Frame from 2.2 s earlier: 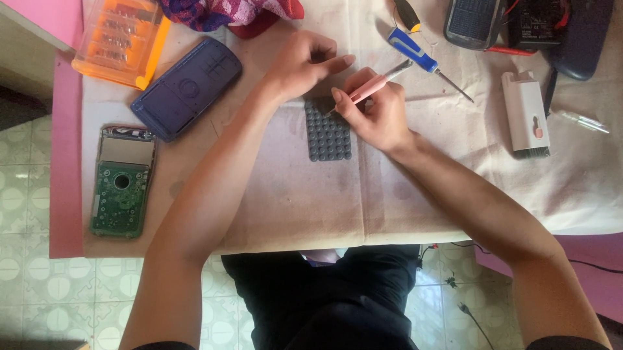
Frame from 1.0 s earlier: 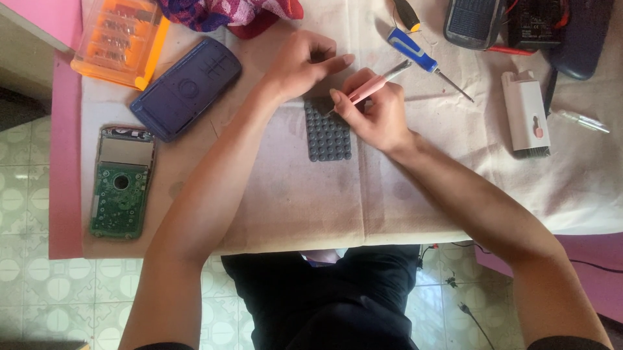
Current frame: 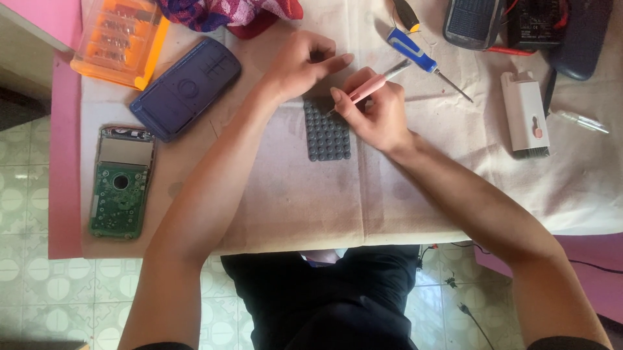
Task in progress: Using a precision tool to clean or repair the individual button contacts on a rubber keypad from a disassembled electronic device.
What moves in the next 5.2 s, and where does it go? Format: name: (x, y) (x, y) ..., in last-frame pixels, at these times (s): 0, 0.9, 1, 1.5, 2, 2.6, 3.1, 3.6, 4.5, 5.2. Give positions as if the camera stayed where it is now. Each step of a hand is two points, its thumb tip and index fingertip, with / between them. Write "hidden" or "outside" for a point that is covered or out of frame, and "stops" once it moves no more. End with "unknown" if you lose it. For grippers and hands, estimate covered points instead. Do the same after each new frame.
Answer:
right hand: (335, 91)/(345, 104) (338, 86)/(344, 102) (334, 93)/(345, 104) (334, 95)/(344, 106) (330, 97)/(338, 107) (324, 99)/(333, 108) (327, 98)/(334, 108) (326, 98)/(333, 109) (329, 97)/(337, 107) (332, 90)/(338, 102)

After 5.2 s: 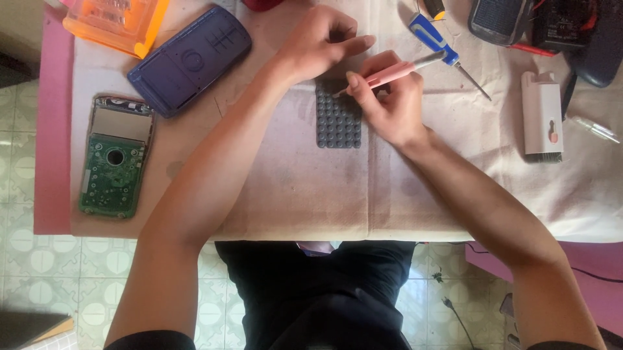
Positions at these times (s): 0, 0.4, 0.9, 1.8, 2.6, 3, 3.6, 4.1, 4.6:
right hand: (351, 74)/(355, 87) (347, 77)/(352, 89) (345, 81)/(352, 90) (358, 67)/(355, 81) (341, 76)/(343, 90) stops

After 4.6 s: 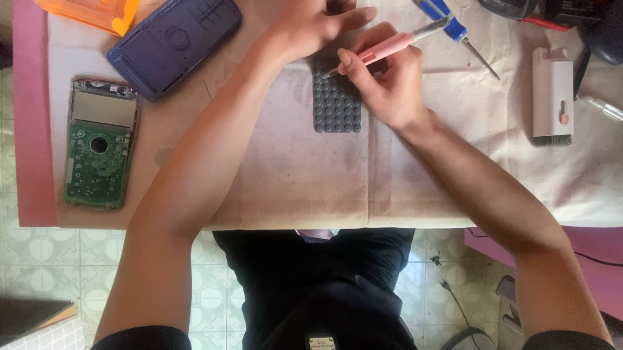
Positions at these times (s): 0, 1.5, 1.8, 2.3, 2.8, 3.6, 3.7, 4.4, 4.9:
right hand: (342, 50)/(346, 68) (340, 59)/(347, 74) stops

